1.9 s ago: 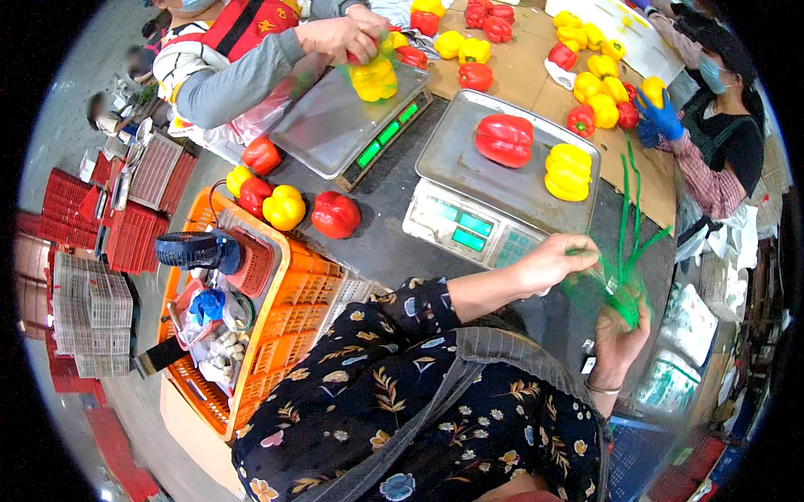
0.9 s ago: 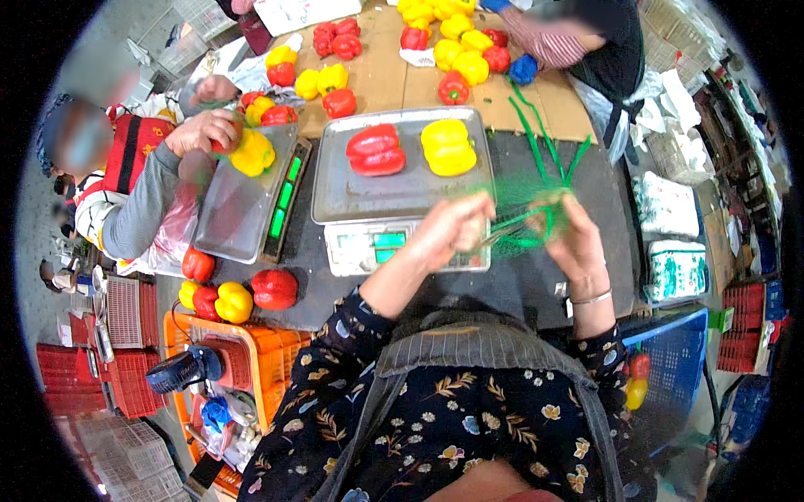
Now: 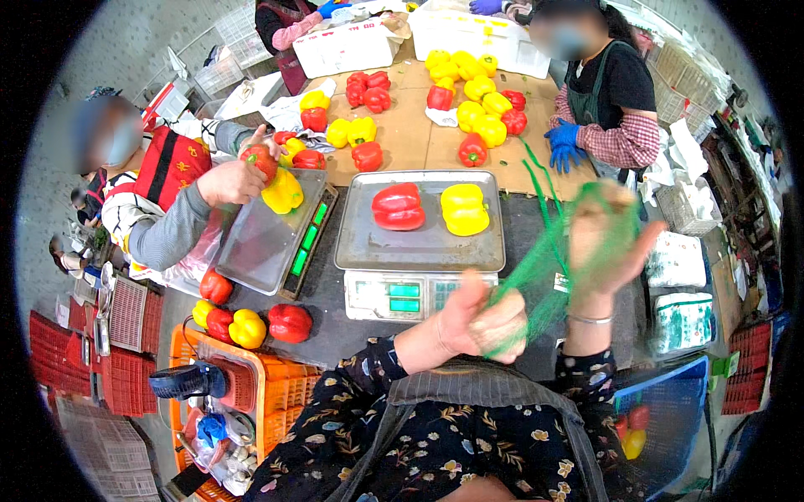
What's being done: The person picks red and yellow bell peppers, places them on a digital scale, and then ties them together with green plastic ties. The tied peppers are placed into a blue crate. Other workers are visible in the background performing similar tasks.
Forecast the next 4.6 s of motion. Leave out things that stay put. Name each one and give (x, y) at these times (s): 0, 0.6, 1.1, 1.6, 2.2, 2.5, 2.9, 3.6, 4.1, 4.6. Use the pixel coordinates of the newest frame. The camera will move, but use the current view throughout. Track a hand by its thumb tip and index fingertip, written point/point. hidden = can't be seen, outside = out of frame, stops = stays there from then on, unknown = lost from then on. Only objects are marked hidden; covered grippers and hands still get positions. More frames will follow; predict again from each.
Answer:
green mesh bag with label: (553, 264) (512, 236) (494, 252) (491, 233) (507, 219) (548, 283) (549, 324) (585, 353) (555, 350) (590, 381)
yellow bell pepper: (465, 210) (465, 210) (465, 210) (465, 209) (490, 219) (555, 312) (531, 346) (541, 338) (549, 332) (544, 326)
left hand: (470, 270)/(468, 328) (457, 244)/(479, 241) (444, 263)/(444, 241) (438, 239)/(443, 234) (437, 203)/(453, 214) (539, 283)/(536, 287) (554, 307)/(559, 305) (559, 360)/(564, 354) (580, 422)/(592, 413) (573, 395)/(597, 357)
right hand: (667, 237)/(623, 196) (597, 197)/(576, 191) (540, 213)/(531, 206) (471, 184)/(492, 189) (526, 215)/(511, 207) (566, 318)/(560, 283) (532, 342)/(529, 324) (535, 355)/(534, 330) (539, 349)/(558, 311) (533, 348)/(551, 310)

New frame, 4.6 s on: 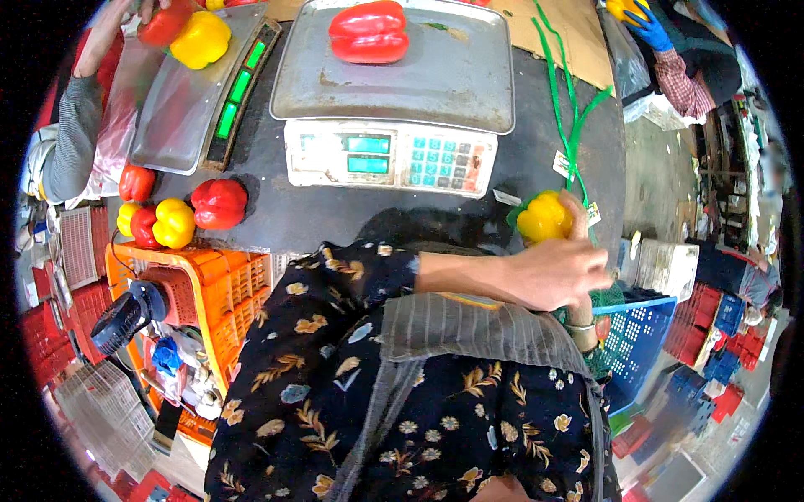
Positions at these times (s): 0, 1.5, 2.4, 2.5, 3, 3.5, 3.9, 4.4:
green mesh bag with label: (590, 301) (566, 291) (574, 304) (578, 303) (610, 321) (610, 249) (587, 194) (552, 218)
yellow bell pepper: (544, 217) (532, 204) (539, 211) (535, 207) (530, 215) (527, 197) stops
left hand: (569, 313)/(606, 279) (561, 241)/(558, 258) (593, 295)/(593, 284) (603, 292)/(603, 285) (630, 284)/(632, 282) (616, 212)/(626, 175) (599, 179)/(603, 180) (557, 214)/(568, 211)
right hand: (525, 239)/(555, 199) (536, 222)/(553, 174) (541, 233)/(554, 192) (537, 228)/(547, 183) (541, 225)/(540, 188) (635, 256)/(617, 225) (614, 231)/(608, 202) (444, 49)/outside

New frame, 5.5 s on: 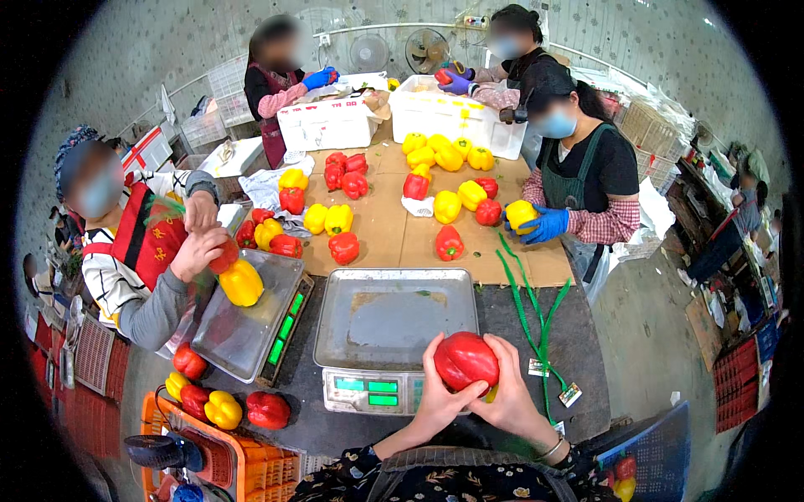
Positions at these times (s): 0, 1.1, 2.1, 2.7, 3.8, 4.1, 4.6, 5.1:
green mesh bag with label: (515, 433) (514, 445) (522, 449) (522, 449) (533, 470) (541, 462) (536, 414) (536, 426)
red bell pepper: (466, 361) (474, 367) (492, 370) (502, 369) (584, 501) (603, 486) (576, 437) (621, 452)
left hand: (487, 384)/(444, 336) (492, 388)/(451, 341) (496, 391)/(463, 341) (504, 400)/(490, 348) (517, 486)/(523, 457) (540, 452)/(550, 424) (525, 380)/(531, 379) (549, 401)/(556, 394)
right hand: (469, 395)/(491, 337) (471, 399)/(499, 345) (517, 362)/(513, 348) (534, 383)/(518, 342) (610, 477)/(581, 460) (647, 476)/(607, 435) (603, 429)/(544, 411) (634, 418)/(590, 401)

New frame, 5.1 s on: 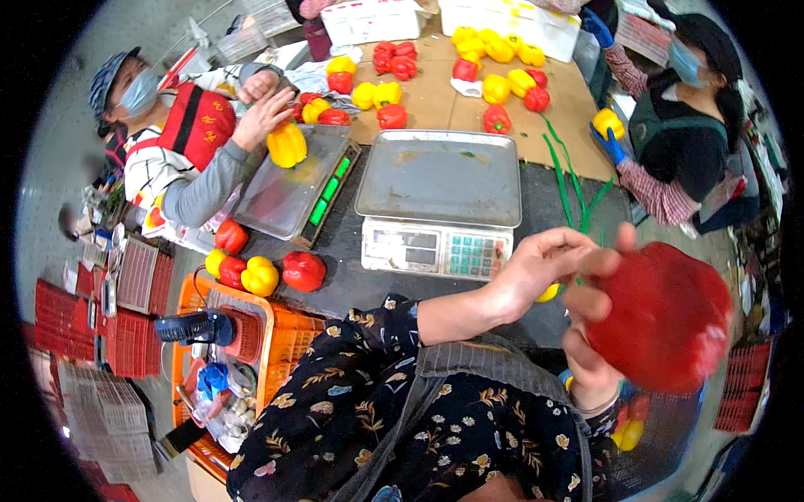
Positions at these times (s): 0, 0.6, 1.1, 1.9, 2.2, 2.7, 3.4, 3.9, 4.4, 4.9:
green mesh bag with label: (572, 270) (580, 261) (592, 261) (602, 276) (621, 284) (589, 258) (593, 236) (570, 229) (605, 269) (598, 271)
yellow bell pepper: (548, 292) (548, 292) (548, 292) (548, 292) (541, 281) (529, 263) (518, 277) (515, 274) (550, 269) (588, 263)
red bell pepper: (660, 316) (572, 290) (560, 271) (557, 286) (558, 273) (559, 254) (539, 262) (536, 259) (603, 271) (617, 290)
left hand: (585, 252)/(592, 250) (576, 261)/(575, 258) (635, 212)/(630, 208) (668, 231)/(662, 230) (678, 250)/(672, 243) (672, 257)/(661, 248) (626, 158)/(624, 164) (631, 157)/(629, 160) (557, 170)/(565, 147) (585, 300)/(584, 219)
right hand: (673, 275)/(629, 222) (617, 279)/(575, 258) (559, 291)/(571, 234) (549, 264)/(552, 242) (558, 259)/(574, 240) (537, 247)/(568, 239) (604, 270)/(636, 203) (612, 263)/(620, 216) (665, 255)/(645, 269) (622, 277)/(608, 261)

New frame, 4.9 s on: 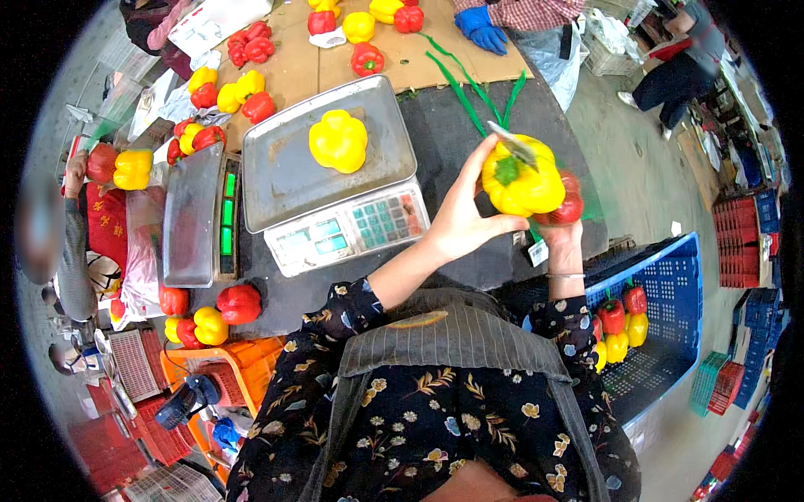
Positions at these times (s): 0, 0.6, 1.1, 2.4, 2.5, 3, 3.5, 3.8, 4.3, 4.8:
green mesh bag with label: (534, 186) (534, 187) (571, 179) (519, 257) (522, 255) (501, 237) (509, 192) (535, 252) (560, 169) (601, 64)
yellow bell pepper: (521, 176) (527, 179) (524, 174) (485, 300) (471, 287) (441, 285) (462, 278) (459, 273) (466, 215) (636, 141)
red bell pepper: (564, 201) (553, 209) (580, 179) (487, 297) (486, 292) (461, 275) (486, 239) (512, 271) (524, 202) (642, 75)
left hand: (522, 234)/(490, 137) (534, 225)/(532, 136) (483, 198)/(420, 136) (531, 285)/(538, 279) (533, 279)/(537, 271) (501, 249)/(500, 229) (505, 203)/(498, 202) (553, 237)/(545, 234) (538, 193)/(549, 170) (615, 22)/(610, 17)
right hand: (568, 179)/(545, 165) (550, 169)/(525, 156) (659, 168)/(636, 182) (646, 142)/(622, 220) (654, 147)/(628, 224) (652, 155)/(626, 222) (680, 147)/(657, 141) (537, 275)/(599, 115) (679, 218)/(670, 204) (602, 112)/(580, 87)

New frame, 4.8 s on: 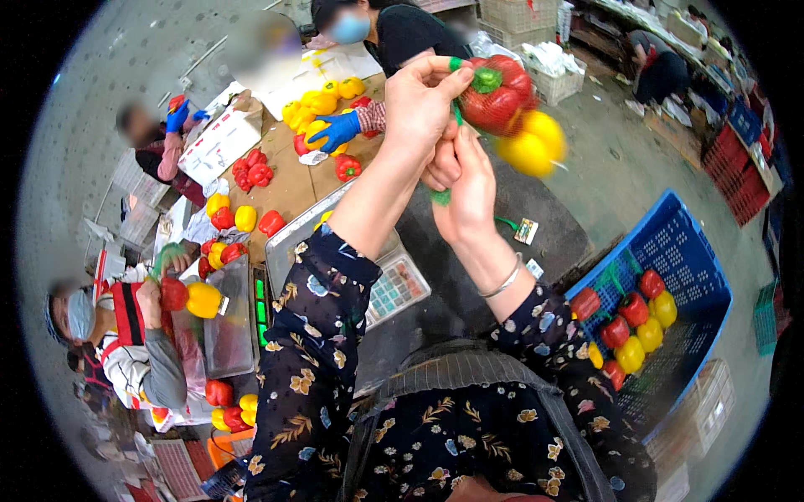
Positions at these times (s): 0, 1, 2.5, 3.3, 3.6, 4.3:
green mesh bag with label: (465, 107) (505, 283) (499, 299) (476, 285) (476, 284) (488, 277)
yellow bell pepper: (531, 142) (458, 323) hidden (455, 315) hidden hidden
red bell pepper: (495, 94) (494, 304) (484, 310) (482, 296) (483, 293) (488, 293)
left hand: (468, 69)/(467, 67) (498, 294)/(491, 282) (488, 278)/(484, 270) (483, 268)/(476, 261) (485, 271)/(476, 268) (496, 269)/(488, 258)
right hand: (470, 137)/(448, 131) (533, 259)/(532, 281) (505, 277)/(503, 269) (495, 267)/(492, 260) (499, 256)/(501, 250) (504, 250)/(503, 247)

